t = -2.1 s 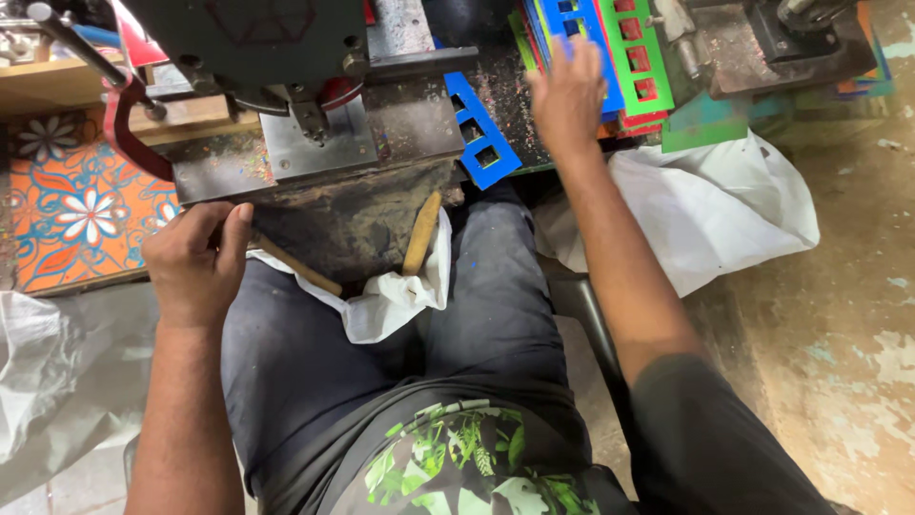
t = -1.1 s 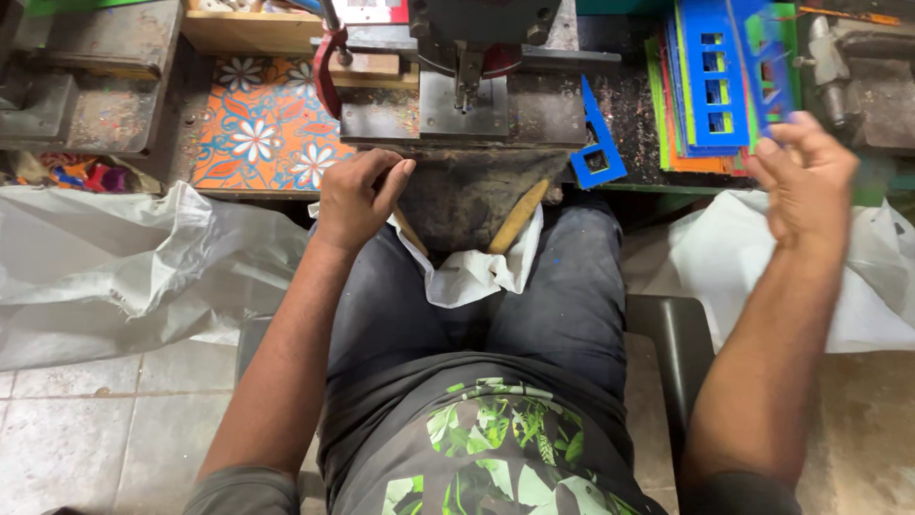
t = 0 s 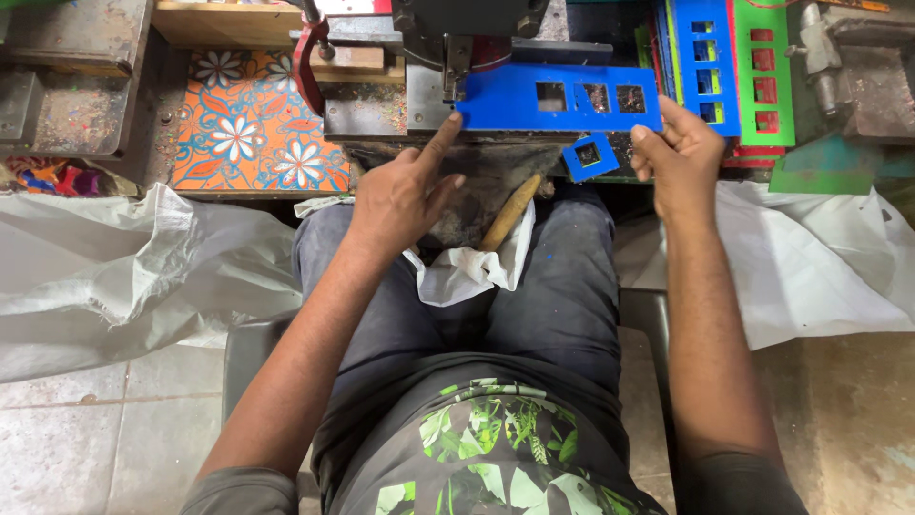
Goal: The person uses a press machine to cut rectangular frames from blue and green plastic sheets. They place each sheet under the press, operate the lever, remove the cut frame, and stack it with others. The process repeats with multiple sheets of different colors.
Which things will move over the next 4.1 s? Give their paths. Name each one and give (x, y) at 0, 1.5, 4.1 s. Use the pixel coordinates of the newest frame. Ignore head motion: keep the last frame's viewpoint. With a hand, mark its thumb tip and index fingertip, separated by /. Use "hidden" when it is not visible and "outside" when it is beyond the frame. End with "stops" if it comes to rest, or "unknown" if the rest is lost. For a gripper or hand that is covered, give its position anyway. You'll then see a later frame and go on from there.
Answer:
blue plastic sheet with square holes: (558, 97) (492, 90) (494, 81)
left hand: (460, 183)/(453, 113) (406, 149)/(383, 88) (419, 136)/(393, 80)
right hand: (632, 131)/(642, 94) (577, 123)/(598, 91) (593, 115)/(585, 94)

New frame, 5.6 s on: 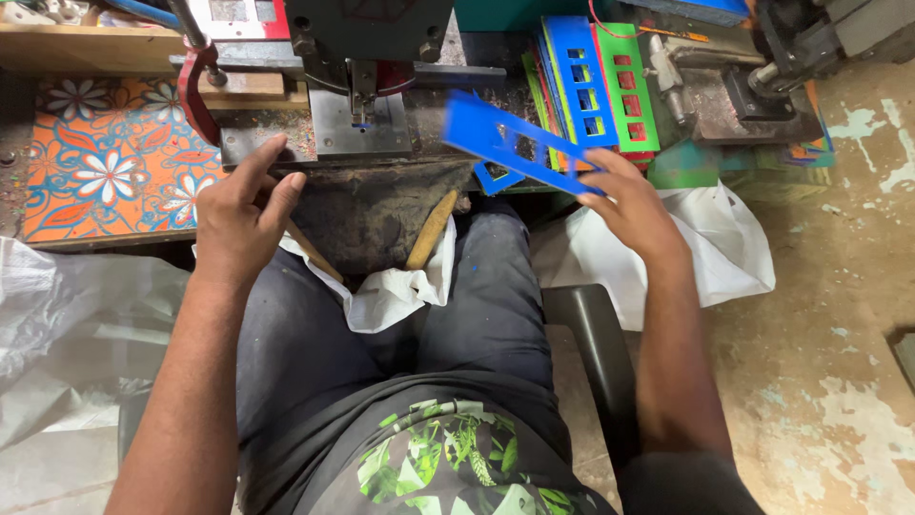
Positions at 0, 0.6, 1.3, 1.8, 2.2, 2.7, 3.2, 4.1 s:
blue plastic sheet with square holes: (518, 143) (600, 76) (577, 79) stops
blue plastic sheet with square holes: (493, 173) (493, 173) (493, 173) (505, 135) (557, 96) (482, 121) (473, 119) (473, 113)
left hand: (300, 179)/(280, 140) (299, 180)/(280, 138) (298, 177)/(280, 134) (300, 175)/(278, 130) (307, 177)/(286, 132) (326, 188)/(307, 140) (330, 192)/(307, 131) (338, 196)/(314, 134)
right hand: (579, 199)/(580, 178) (596, 137)/(610, 133) (507, 163)/(527, 149) (509, 172)/(518, 161) (586, 195)/(591, 169) (559, 161)/(555, 134) (544, 150)/(561, 120) (540, 139)/(561, 105)

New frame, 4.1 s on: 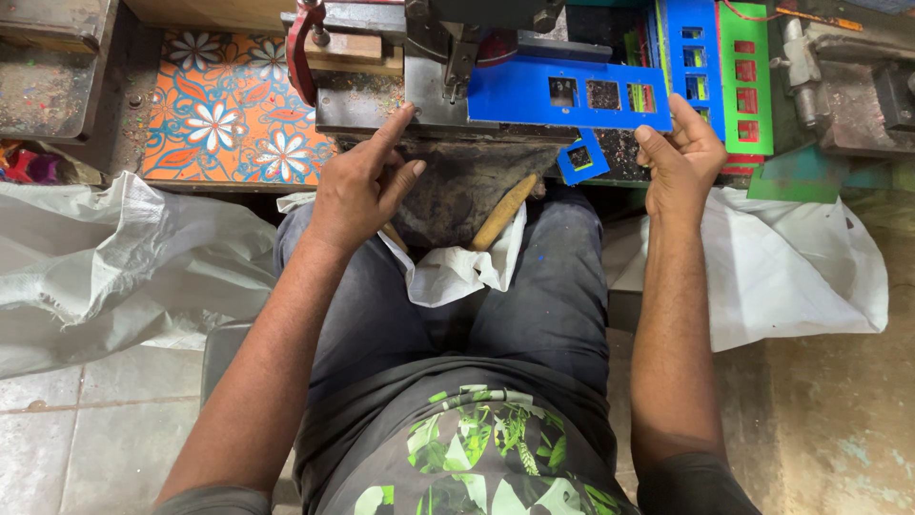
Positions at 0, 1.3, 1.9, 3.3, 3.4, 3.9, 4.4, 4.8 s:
blue plastic sheet with square holes: (568, 94) (523, 91) (491, 85) stops
left hand: (421, 169)/(407, 103) (429, 170)/(417, 99) (401, 150)/(390, 92) stops
right hand: (639, 129)/(669, 93) (598, 131)/(620, 94) (571, 125)/(600, 92) (571, 126)/(596, 92) (571, 126)/(597, 94) (570, 125)/(598, 89) (556, 138)/(568, 98) (555, 129)/(564, 101)

